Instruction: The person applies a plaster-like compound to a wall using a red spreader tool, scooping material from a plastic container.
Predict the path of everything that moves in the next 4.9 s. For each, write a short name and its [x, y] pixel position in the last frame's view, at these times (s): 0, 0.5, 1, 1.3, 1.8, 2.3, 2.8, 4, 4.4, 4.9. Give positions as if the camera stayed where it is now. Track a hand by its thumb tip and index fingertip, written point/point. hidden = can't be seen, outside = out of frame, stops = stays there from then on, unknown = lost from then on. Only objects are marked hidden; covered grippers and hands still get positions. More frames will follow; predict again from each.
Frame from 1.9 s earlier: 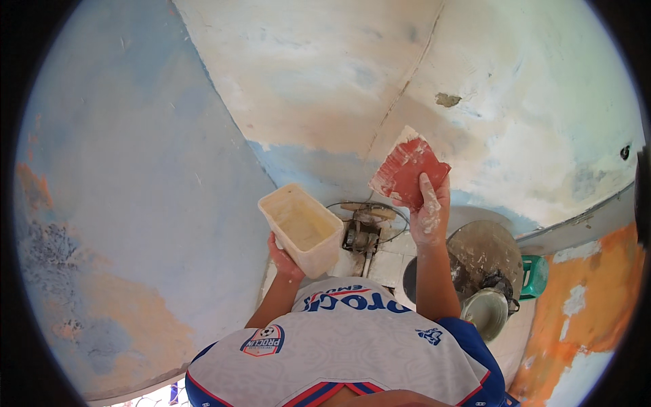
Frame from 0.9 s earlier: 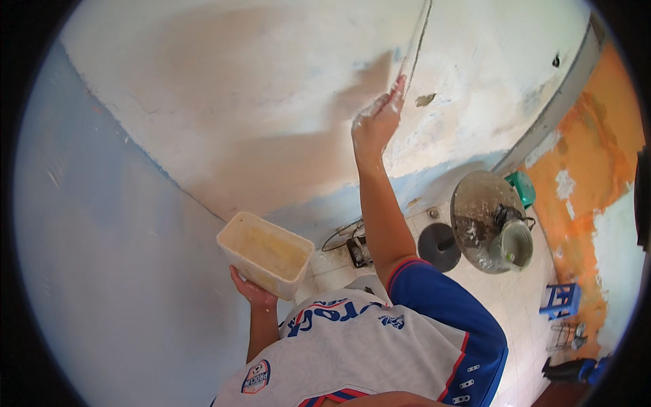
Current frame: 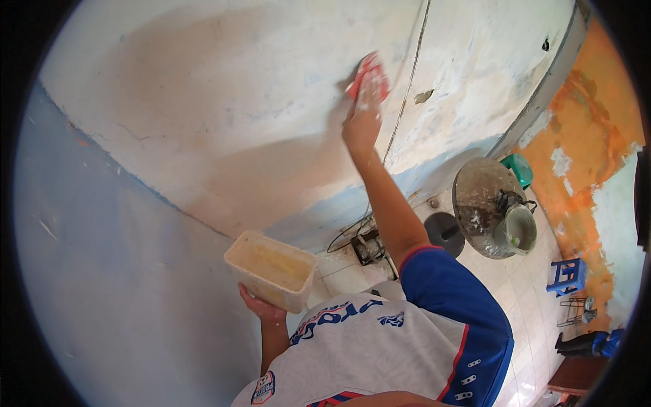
red spreader tool: [368, 79] [372, 89] [392, 71] [366, 115] [369, 118] [342, 115] [322, 135] [335, 129] [313, 230] [265, 271]
right hand: [357, 105]/[367, 77] [366, 104]/[377, 76] [378, 91]/[389, 66] [357, 122]/[367, 95] [348, 143]/[360, 119] [339, 141]/[341, 116] [326, 154]/[323, 131] [334, 149]/[336, 129] [326, 227]/[321, 210] [274, 274]/[269, 262]

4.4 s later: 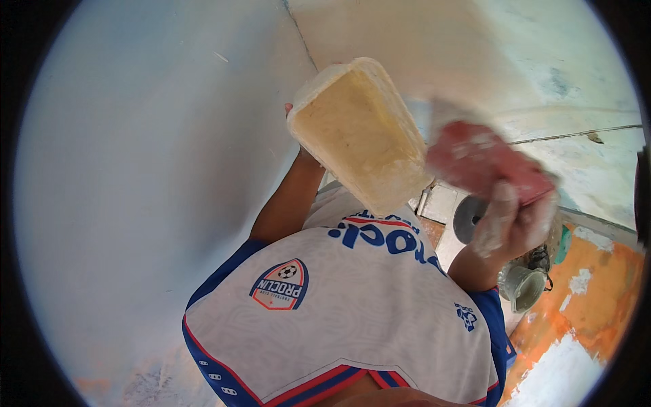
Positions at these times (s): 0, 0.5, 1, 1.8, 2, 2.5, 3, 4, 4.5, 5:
translucent plastic container: [359, 135] hidden hidden [346, 110] [356, 121] [366, 123] [346, 124] stops
red spreader tool: [483, 158] [359, 138] [335, 129] [370, 137] [415, 124] [549, 130] [552, 114] [560, 109] [528, 76] [509, 76]
right hand: [500, 172]/[514, 152] [369, 151]/[373, 132] [346, 143]/[352, 126] [396, 134]/[392, 115] [439, 125]/[438, 102] [549, 137]/[557, 134] [542, 119]/[555, 121] [522, 98]/[542, 83] [512, 92]/[527, 76] [505, 97]/[518, 75]

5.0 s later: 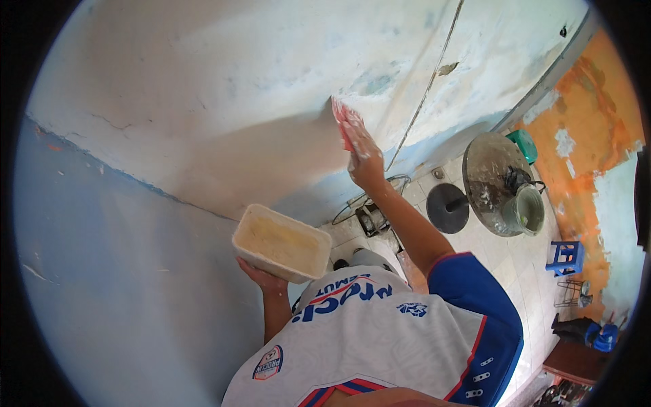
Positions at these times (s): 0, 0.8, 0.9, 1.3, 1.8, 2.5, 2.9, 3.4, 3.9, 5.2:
translucent plastic container: [282, 243] [280, 243] [279, 243] [278, 243] [279, 244] [281, 245] [278, 248] [281, 248] [284, 252] [289, 279]
red spreader tool: [346, 120] [345, 116] [340, 130] [329, 139] [343, 130] [390, 83] [384, 121] [387, 115] [368, 135] [355, 168]
right hand: [357, 135]/[349, 113] [356, 134]/[351, 113] [356, 142]/[352, 120] [350, 149]/[346, 127] [353, 144]/[353, 122] [372, 115]/[383, 92] [372, 130]/[384, 107] [375, 128]/[382, 105] [366, 148]/[369, 123] [368, 181]/[370, 154]

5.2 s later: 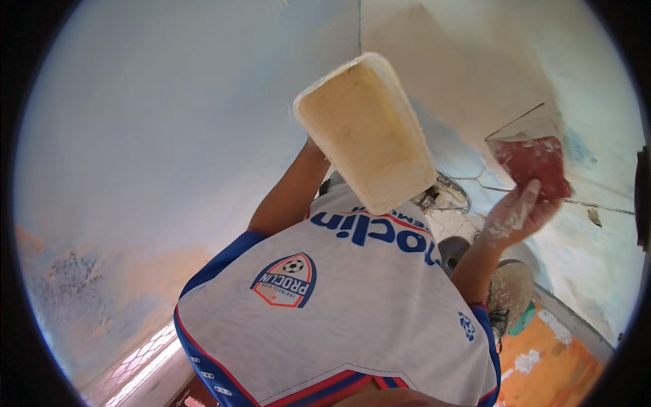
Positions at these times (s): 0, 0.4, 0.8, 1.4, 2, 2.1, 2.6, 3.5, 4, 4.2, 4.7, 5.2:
translucent plastic container: [364, 134] [356, 121] [362, 118] [371, 135] [377, 137] [378, 137] [375, 122] [374, 127] [368, 129] [374, 136] [360, 139] [356, 140]
red spreader tool: [529, 158] [389, 146] [385, 150] [403, 155] [436, 151] [450, 147] [490, 106] hidden outside hidden outside outside
left hand: [301, 93]/[342, 76] [291, 82]/[334, 67] [299, 83]/[348, 74] [335, 86]/[367, 94] [343, 94]/[371, 102] [340, 94]/[371, 102] [335, 88]/[369, 92] [330, 101]/[366, 98] [323, 103]/[360, 98] [330, 108]/[365, 105] [315, 119]/[344, 113] [309, 121]/[341, 116]
right hand: [523, 175]/[544, 168] [410, 159]/[411, 134] [402, 159]/[405, 130] [421, 158]/[425, 133] [455, 157]/[457, 137] [463, 154]/[464, 133] [508, 125]/[505, 104] outside [522, 0]/outside unknown

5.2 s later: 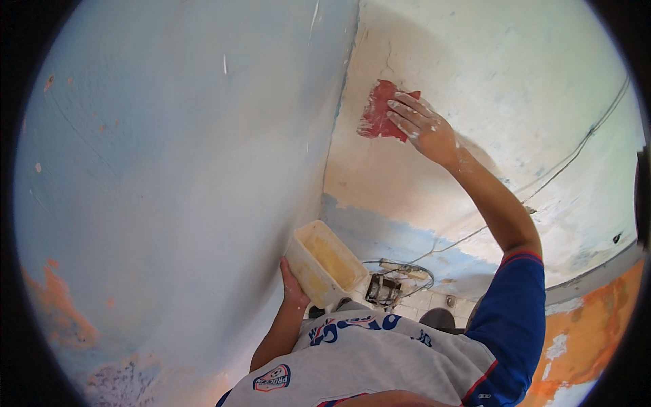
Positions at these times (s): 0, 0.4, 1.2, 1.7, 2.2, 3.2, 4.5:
translucent plastic container: [324, 264] [329, 260] [338, 231] [342, 228] [342, 233] [343, 232] [326, 238]
red spreader tool: [387, 110] [403, 77] [405, 76] [406, 96] [388, 82] [403, 85] [379, 233]
left hand: [282, 258]/[306, 247] [287, 253]/[312, 243] [295, 226]/[319, 215] [297, 218]/[323, 209] [300, 222]/[329, 213] [301, 224]/[327, 215] [272, 212]/[306, 192]
right hand: [410, 125]/[392, 113] [424, 101]/[408, 83] [419, 98]/[408, 84] [421, 109]/[408, 94] [408, 94]/[394, 77] [414, 97]/[404, 79] [392, 246]/[401, 228]

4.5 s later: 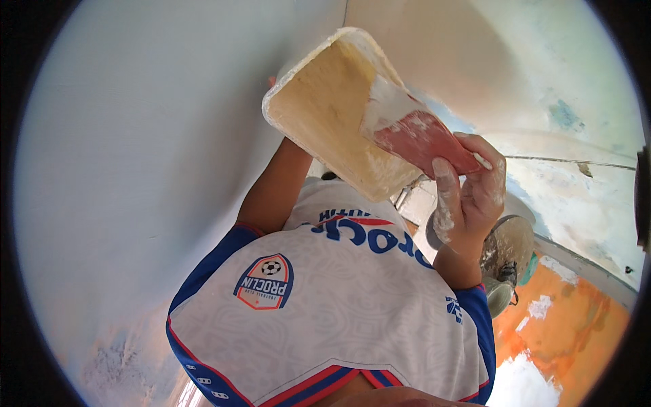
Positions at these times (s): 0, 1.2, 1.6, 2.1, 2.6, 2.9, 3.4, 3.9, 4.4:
translucent plastic container: [341, 114] [331, 120] [327, 123] [338, 122] [345, 112] [346, 107] [358, 104] [364, 96] [355, 108]
red spreader tool: [417, 132] [339, 138] [343, 154] [388, 139] [413, 156] [412, 147] [465, 83] hidden hidden
left hand: [267, 80]/[316, 50] [250, 101]/[301, 76] [256, 101]/[305, 80] [278, 95]/[323, 76] [287, 93]/[328, 76] [284, 91]/[326, 72] [294, 83]/[339, 67] [297, 75]/[343, 59] [290, 88]/[332, 73]
right hand: [433, 160]/[454, 136] [351, 149]/[357, 126] [359, 158]/[359, 133] [414, 136]/[420, 123] [447, 171]/[434, 145] [435, 162]/[432, 139] [476, 88]/[490, 72] unknown

